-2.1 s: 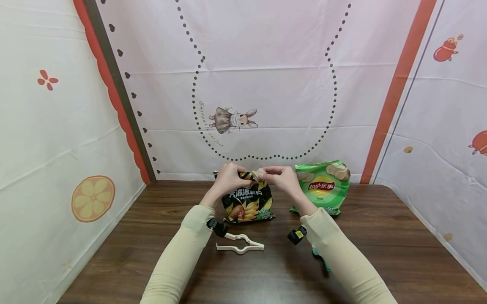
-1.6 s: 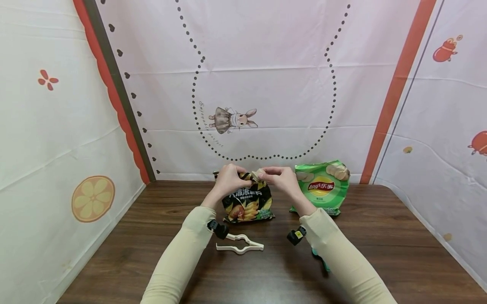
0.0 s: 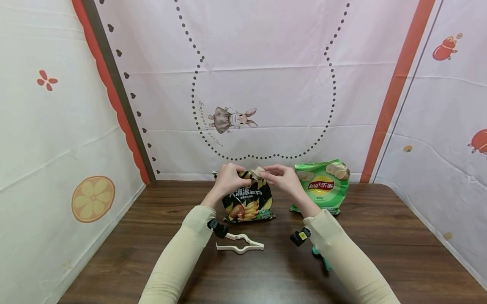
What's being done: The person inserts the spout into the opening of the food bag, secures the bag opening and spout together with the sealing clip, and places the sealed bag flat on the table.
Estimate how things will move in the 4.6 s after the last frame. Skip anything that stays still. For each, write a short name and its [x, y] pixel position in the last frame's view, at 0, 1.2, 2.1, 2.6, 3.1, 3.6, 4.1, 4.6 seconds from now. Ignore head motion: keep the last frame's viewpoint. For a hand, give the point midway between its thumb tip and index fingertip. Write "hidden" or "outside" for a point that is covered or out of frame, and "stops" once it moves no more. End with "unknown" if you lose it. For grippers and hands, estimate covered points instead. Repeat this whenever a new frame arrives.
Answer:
cream sealing clip: [240, 245] [240, 245] [240, 245] [240, 246] [241, 246] [245, 247] [249, 242] [258, 231]
right hand: [259, 171] [254, 208] [241, 238] [241, 249] [246, 253] [249, 253] [253, 245] [263, 235]

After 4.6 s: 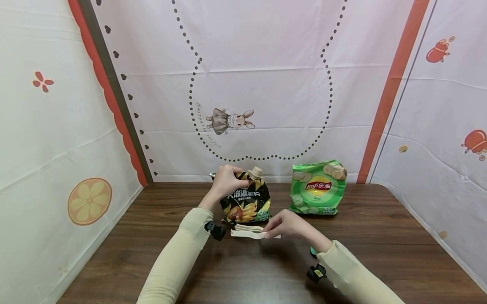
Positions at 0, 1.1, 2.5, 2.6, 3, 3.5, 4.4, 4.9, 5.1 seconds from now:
cream sealing clip: [256, 232] [279, 205] [274, 187] [273, 187] [269, 184] [263, 181] [256, 178] stops
right hand: [261, 235] [285, 211] [279, 193] [278, 193] [274, 190] [267, 187] [263, 183] stops

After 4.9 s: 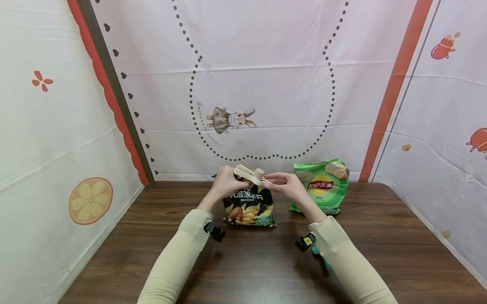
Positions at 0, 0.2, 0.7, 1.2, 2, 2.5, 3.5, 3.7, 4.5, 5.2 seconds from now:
left hand: [247, 182] [246, 182] [245, 182] [247, 183] [246, 183] [240, 169] [237, 171] [237, 171] [216, 168] [222, 195]
right hand: [262, 181] [262, 181] [260, 181] [261, 181] [262, 181] [263, 181] [260, 183] [260, 184] [260, 181] [263, 192]

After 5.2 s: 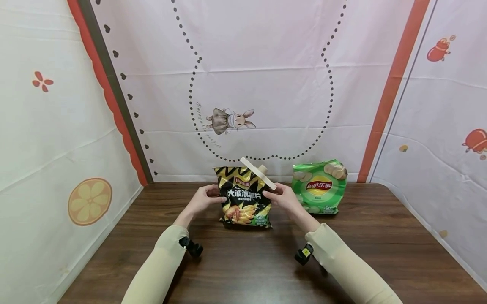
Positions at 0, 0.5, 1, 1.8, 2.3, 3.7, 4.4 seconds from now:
black and yellow chip bag: [244, 198] [243, 197] [240, 196] [235, 201] [233, 202] stops
beige plastic spout: [262, 170] [262, 169] [260, 167] [255, 175] [252, 180] hidden hidden
cream sealing clip: [259, 173] [258, 172] [257, 170] [252, 176] [250, 181] [250, 189] [251, 188]
left hand: [222, 196] [220, 199] [215, 200] [210, 202] [208, 202] [207, 201] [204, 194]
right hand: [262, 192] [262, 193] [260, 191] [255, 198] [253, 201] [252, 204] [254, 200]

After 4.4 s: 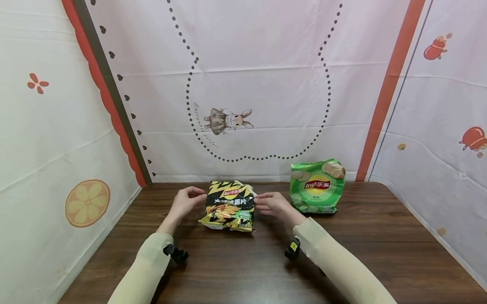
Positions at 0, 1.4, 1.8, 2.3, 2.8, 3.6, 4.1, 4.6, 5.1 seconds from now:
left hand: [202, 195] [248, 197] [258, 202] [269, 208] [271, 209] stops
right hand: [253, 200] [295, 198] [305, 209] [316, 226] [320, 240] [318, 242] [315, 242] stops

